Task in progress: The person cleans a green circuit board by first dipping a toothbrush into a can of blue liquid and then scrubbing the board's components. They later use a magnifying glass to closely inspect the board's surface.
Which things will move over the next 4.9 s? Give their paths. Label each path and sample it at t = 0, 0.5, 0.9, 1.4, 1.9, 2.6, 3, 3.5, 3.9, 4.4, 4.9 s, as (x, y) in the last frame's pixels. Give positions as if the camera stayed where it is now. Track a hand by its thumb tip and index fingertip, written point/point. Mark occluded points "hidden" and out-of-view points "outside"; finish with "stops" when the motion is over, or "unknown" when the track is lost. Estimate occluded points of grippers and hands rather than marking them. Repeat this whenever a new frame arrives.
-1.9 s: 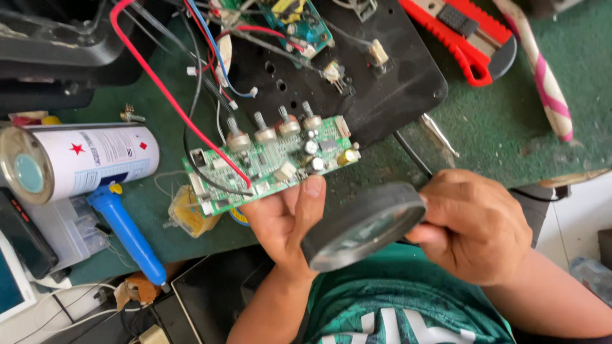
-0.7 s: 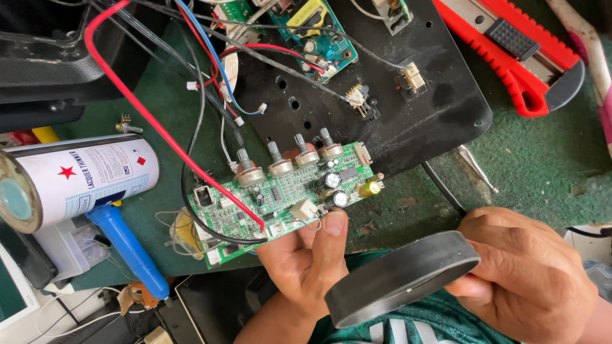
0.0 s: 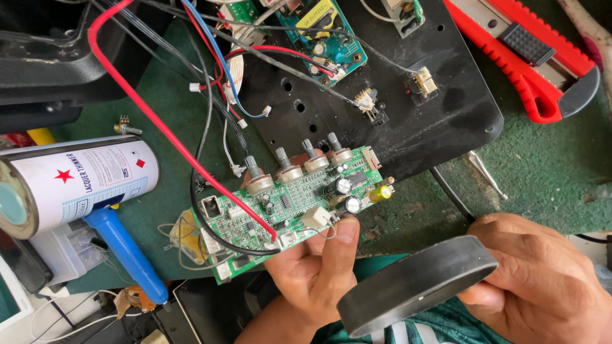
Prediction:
green circuit board with four knobs: (292, 207) (294, 210) (294, 211) (290, 211) (290, 208) (289, 206) (306, 204) (310, 210) (320, 212) (343, 221) (378, 218)
black magnifying glass: (417, 285) (417, 286) (418, 285) (410, 289) (400, 290) (396, 291) (399, 291) (401, 292) (433, 323) outside (424, 319)
left hand: (343, 228)/(262, 171) (346, 232)/(267, 175) (346, 231)/(264, 174) (346, 233)/(259, 177) (348, 226)/(249, 174) (345, 225)/(248, 175) (329, 232)/(264, 175) (330, 242)/(275, 188) (325, 255)/(290, 180) (312, 241)/(375, 219) (330, 262)/(361, 174)
right hand: (469, 291)/(458, 271) (473, 290)/(457, 263) (474, 288)/(460, 270) (472, 296)/(453, 261) (470, 299)/(454, 252) (471, 300)/(454, 256) (472, 302)/(450, 257) (474, 304)/(456, 256) (492, 323)/(478, 279) outside/(445, 341) outside/(488, 323)

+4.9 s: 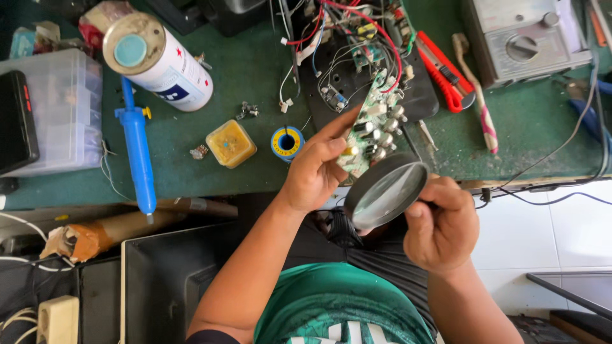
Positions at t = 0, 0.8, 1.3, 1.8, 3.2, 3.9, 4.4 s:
black magnifying glass: (386, 191) (379, 240) (378, 250) (381, 257) (383, 259) (386, 257) (404, 278)
left hand: (343, 140)/(366, 107) (337, 128)/(364, 115) stops
right hand: (416, 206)/(420, 194) (412, 257)/(417, 242) (410, 255)/(414, 252) (411, 259)/(410, 252) (415, 261)/(412, 253) (414, 258)/(417, 260) (442, 251)/(415, 246)

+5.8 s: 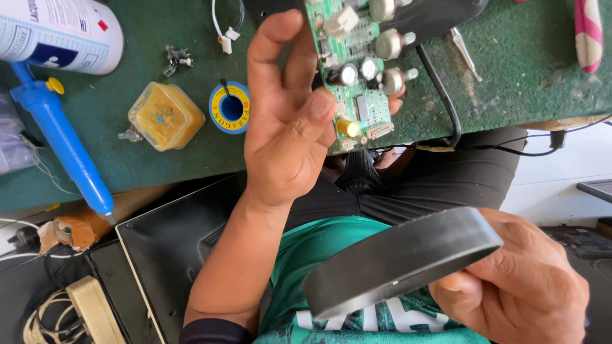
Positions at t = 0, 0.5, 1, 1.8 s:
green circuit board with four knobs: (352, 48) (345, 30) (330, 51) (312, 56)
black magnifying glass: (403, 263) (402, 246) (414, 213) (392, 187)
left hand: (325, 96)/(296, 23) (328, 98)/(294, 19) (363, 93)/outside (356, 85)/(288, 7)
right hand: (445, 278)/(447, 256) (455, 260)/(448, 237) (474, 231)/(455, 213) (453, 200)/(466, 174)

